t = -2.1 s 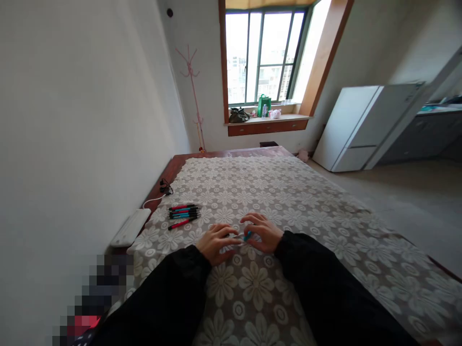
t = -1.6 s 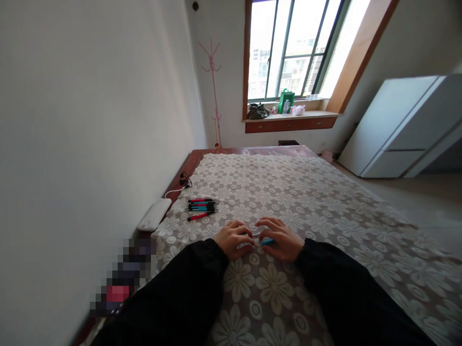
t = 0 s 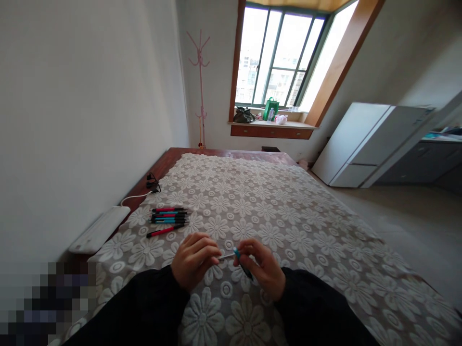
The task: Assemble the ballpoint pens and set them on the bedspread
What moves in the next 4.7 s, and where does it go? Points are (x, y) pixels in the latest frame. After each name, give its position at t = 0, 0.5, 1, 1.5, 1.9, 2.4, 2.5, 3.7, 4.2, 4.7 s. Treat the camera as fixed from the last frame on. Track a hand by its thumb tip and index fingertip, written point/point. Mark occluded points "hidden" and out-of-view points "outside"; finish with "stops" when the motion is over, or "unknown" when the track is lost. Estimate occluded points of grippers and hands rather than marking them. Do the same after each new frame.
blue ballpoint pen barrel: (243, 263) (243, 258) (240, 260) (242, 266) (243, 266) (244, 266) (244, 267) (243, 266) (245, 268) (248, 254)
thin white pen refill: (227, 257) (228, 255) (227, 257) (226, 256) (229, 256) (233, 248) (233, 248) (230, 256) stops
left hand: (219, 260)/(221, 257) (211, 259)/(223, 258) (216, 263)/(222, 260) (214, 261)/(223, 256) (201, 265)/(221, 254) (204, 257)/(217, 252) (206, 259)/(217, 254) (219, 258)/(220, 259) (218, 255)/(222, 251) (212, 249)/(214, 251)
right hand: (240, 256)/(237, 251) (248, 252)/(247, 246) (240, 263)/(233, 262) (237, 266)/(233, 259) (242, 253)/(240, 253) (251, 248)/(248, 249) (251, 248)/(248, 249) (244, 253)/(244, 257) (245, 253)/(237, 253) (243, 256)/(243, 258)

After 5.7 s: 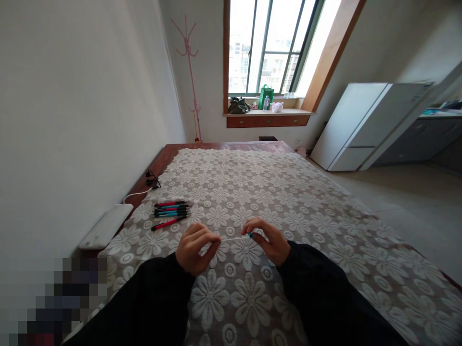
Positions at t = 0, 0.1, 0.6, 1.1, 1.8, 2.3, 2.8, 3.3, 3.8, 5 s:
blue ballpoint pen barrel: (253, 235) (252, 235) (250, 235) (242, 238) (237, 245) (239, 245) (242, 238) (246, 233) (246, 233) (238, 243)
black pen grip tip: hidden hidden hidden hidden hidden hidden (215, 237) (217, 237) (216, 234) (224, 241)
left hand: (216, 242)/(220, 242) (217, 242)/(221, 242) (218, 242)/(222, 242) (220, 242)/(225, 242) (223, 244)/(225, 245) (223, 244)/(224, 245) (224, 249)/(224, 226) (214, 239)/(220, 237) (214, 236)/(220, 234) (222, 243)/(227, 239)
right hand: (253, 232)/(248, 234) (253, 232)/(248, 235) (251, 232)/(247, 235) (244, 238)/(238, 239) (237, 247)/(235, 246) (236, 246)/(234, 245) (239, 239)/(236, 240) (245, 234)/(243, 235) (245, 235)/(243, 235) (235, 246)/(237, 240)

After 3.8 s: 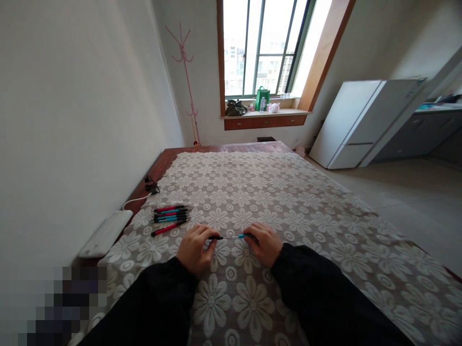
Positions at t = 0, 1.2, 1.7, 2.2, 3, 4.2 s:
blue ballpoint pen barrel: (246, 235) (238, 246) (235, 246) (235, 244) (236, 245) (238, 239)
black pen grip tip: (217, 237) (224, 244) (224, 246) (221, 244) (224, 245) (222, 240)
left hand: (214, 240)/(220, 237) (222, 246)/(228, 242) (223, 249)/(228, 244) (225, 250)/(225, 237) (220, 243)/(220, 250) (221, 240)/(219, 240)
right hand: (246, 237)/(243, 238) (236, 249)/(237, 243) (239, 244)/(238, 247) (239, 245)/(239, 248) (238, 248)/(240, 249) (244, 241)/(242, 241)

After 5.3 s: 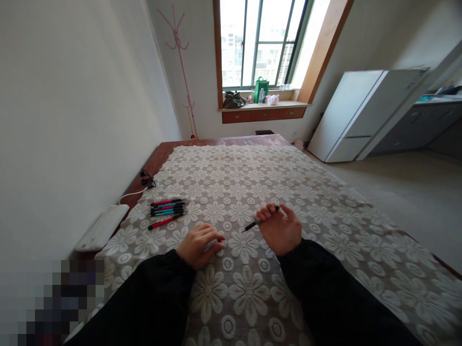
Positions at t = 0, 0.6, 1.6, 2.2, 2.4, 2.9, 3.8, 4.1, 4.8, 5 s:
blue ballpoint pen barrel: (261, 219) (260, 207) (265, 207) stops
black pen grip tip: (250, 227) (248, 212) (255, 208) stops
red ballpoint pen barrel: (162, 223) (162, 223) hidden (231, 235) (230, 234) (232, 237) stops
black pen grip tip: hidden hidden hidden (217, 230) (218, 232) (220, 238) (218, 237) (218, 239) (218, 239) (220, 236)
left hand: (223, 245)/(224, 243) (204, 227)/(206, 221) (179, 223)/(182, 217) (218, 232)/(213, 228) (219, 234)/(214, 230) (216, 237)/(215, 242) (218, 239)/(219, 236) (219, 241)/(217, 240) (220, 243)/(220, 238) (215, 235)/(216, 242)
right hand: (283, 202)/(275, 215) (271, 199)/(266, 203) (272, 203)/(267, 203) (241, 233)/(236, 230) (238, 237)/(239, 236) (239, 235)/(246, 243) (240, 235)/(245, 241) stops

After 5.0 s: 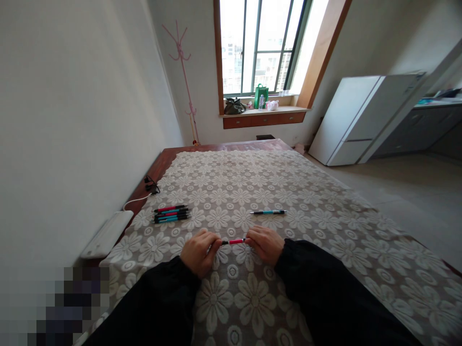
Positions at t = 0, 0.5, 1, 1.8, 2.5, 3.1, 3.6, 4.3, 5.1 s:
red ballpoint pen barrel: (238, 241) (250, 225) (249, 238) (249, 240) (250, 242) (245, 246) (248, 246) (251, 247) (255, 250)
black pen grip tip: (224, 242) (213, 235) (217, 237) (220, 243) hidden hidden hidden hidden hidden
thin white pen refill: hidden (229, 235) (235, 236) (237, 242) (237, 237) (236, 240) stops
left hand: (219, 241)/(220, 248) (211, 238)/(218, 235) (217, 240)/(222, 237) (221, 245)/(225, 241) (216, 243)/(222, 242) (224, 255)/(237, 245) (221, 248)/(226, 248) (220, 247)/(224, 247) (230, 255)/(230, 249)
right hand: (244, 239)/(248, 246) (258, 223)/(252, 224) (256, 234)/(247, 235) (244, 242)/(244, 243) (250, 234)/(247, 235) (245, 246)/(239, 246) (245, 249)/(242, 245) (243, 254)/(238, 246) (241, 250)/(238, 251)

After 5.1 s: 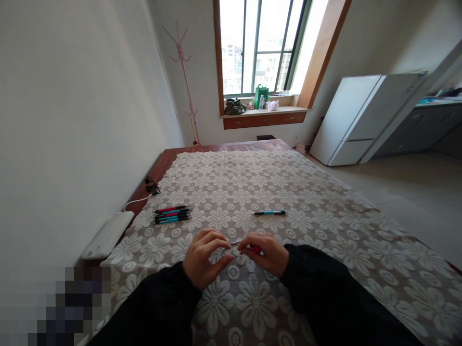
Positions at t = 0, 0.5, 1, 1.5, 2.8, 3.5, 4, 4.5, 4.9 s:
red ballpoint pen barrel: (256, 250) (250, 257) (242, 249) (242, 249) (245, 250) (245, 249) (243, 247) (240, 252) (241, 251)
thin white pen refill: (235, 243) (247, 238) (234, 244) stops
left hand: (231, 255)/(231, 249) (230, 257)/(235, 255) (229, 252)/(231, 251) (228, 254)/(229, 256) (211, 257)/(221, 254) (220, 256)/(226, 256) (225, 252)/(227, 254) (228, 253)/(229, 253) (228, 255)/(232, 253)

